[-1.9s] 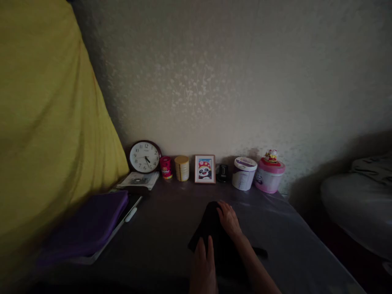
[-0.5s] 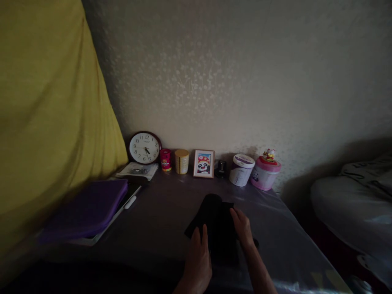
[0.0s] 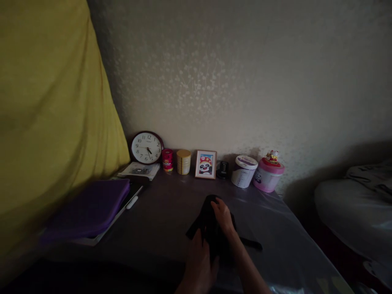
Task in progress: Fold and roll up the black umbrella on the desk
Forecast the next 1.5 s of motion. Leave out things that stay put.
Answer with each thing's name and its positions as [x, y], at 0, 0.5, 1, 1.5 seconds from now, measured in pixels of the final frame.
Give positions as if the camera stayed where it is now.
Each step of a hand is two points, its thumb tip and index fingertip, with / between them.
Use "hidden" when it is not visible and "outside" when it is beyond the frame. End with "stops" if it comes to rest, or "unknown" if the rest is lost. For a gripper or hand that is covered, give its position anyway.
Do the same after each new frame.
left hand: [212, 257]/[207, 233] [207, 252]/[201, 233] [205, 258]/[203, 231] [204, 256]/[202, 232]
right hand: [213, 202]/[214, 198] [206, 205]/[208, 199] [205, 217]/[199, 215] [212, 207]/[206, 202]

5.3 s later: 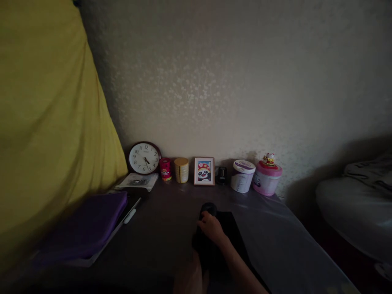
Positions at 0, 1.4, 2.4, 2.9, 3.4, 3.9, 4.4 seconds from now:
left hand: [208, 269]/[203, 253] [200, 270]/[207, 240] [202, 286]/[203, 242] [204, 273]/[205, 246] unknown
right hand: [201, 222]/[200, 218] [209, 214]/[205, 212] [233, 232]/[233, 228] [207, 218]/[207, 213] [200, 223]/[198, 220] [200, 229]/[194, 229] [204, 222]/[199, 221]

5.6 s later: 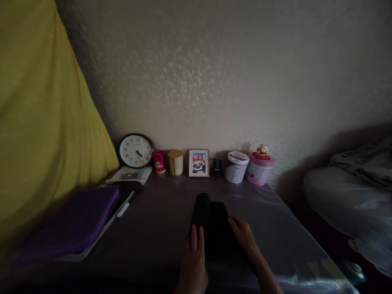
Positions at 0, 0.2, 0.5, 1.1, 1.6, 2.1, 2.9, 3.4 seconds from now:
left hand: [193, 266]/[202, 229] [193, 267]/[201, 229] [194, 269]/[198, 231] [195, 260]/[198, 235] [194, 256]/[199, 235] [194, 259]/[194, 234] [196, 258]/[191, 232] [198, 256]/[189, 232]
right hand: [230, 220]/[227, 218] [226, 224]/[225, 220] [213, 217]/[213, 210] [194, 220]/[195, 210] [191, 224]/[189, 218] [197, 226]/[190, 225] [220, 199]/[216, 199] [223, 213]/[219, 217]

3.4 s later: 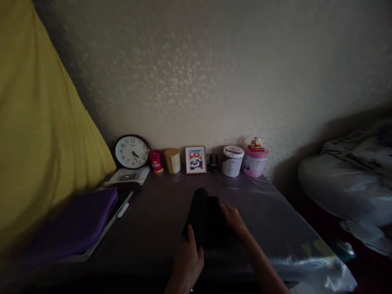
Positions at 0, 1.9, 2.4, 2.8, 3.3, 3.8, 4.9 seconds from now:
right hand: [221, 205]/[218, 209] [192, 204]/[191, 202] [190, 213]/[188, 213] [194, 219]/[187, 219] [196, 193]/[192, 190] unknown

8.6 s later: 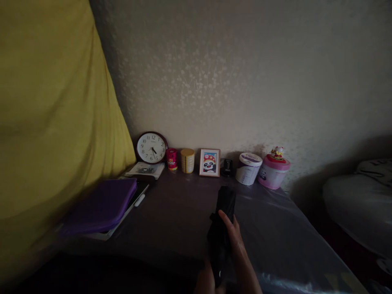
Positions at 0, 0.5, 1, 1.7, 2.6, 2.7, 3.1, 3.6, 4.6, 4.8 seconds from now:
black folding umbrella: [220, 230] [220, 230] [220, 231] [219, 231] [218, 230] [219, 230] [218, 231] [218, 226] [211, 226] [212, 226]
left hand: [223, 280]/[213, 256] [226, 279]/[222, 254] unknown
right hand: [221, 211]/[221, 209] [220, 212]/[221, 210] [221, 212]/[221, 211] [221, 212]/[219, 212] [217, 214]/[220, 212] [217, 215]/[220, 212] [218, 215]/[219, 213] [216, 214]/[221, 212] [216, 227]/[212, 223] [221, 225]/[219, 225]

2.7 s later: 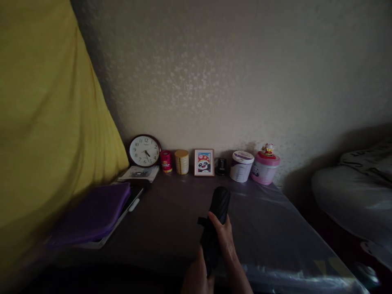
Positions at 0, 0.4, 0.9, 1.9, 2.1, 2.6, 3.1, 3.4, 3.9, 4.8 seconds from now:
black folding umbrella: [214, 228] [213, 229] [213, 224] [207, 224] [207, 224] [208, 223] [206, 227] [206, 226] [206, 226] [205, 223]
left hand: [211, 275]/[200, 243] [215, 274]/[214, 254] [214, 253]/[199, 223] [204, 244]/[203, 222] [205, 244]/[205, 223] [204, 245]/[208, 226] [204, 250]/[198, 225] [198, 256]/[193, 229] [194, 260]/[192, 230] [194, 261]/[192, 231]
right hand: [212, 213]/[215, 210] [213, 213]/[214, 211] [211, 212]/[217, 210] [211, 225]/[207, 222] [216, 223]/[215, 223] [215, 224]/[214, 225] [206, 218]/[205, 214] [225, 215]/[223, 215] [226, 220]/[222, 217] [218, 228]/[213, 228]

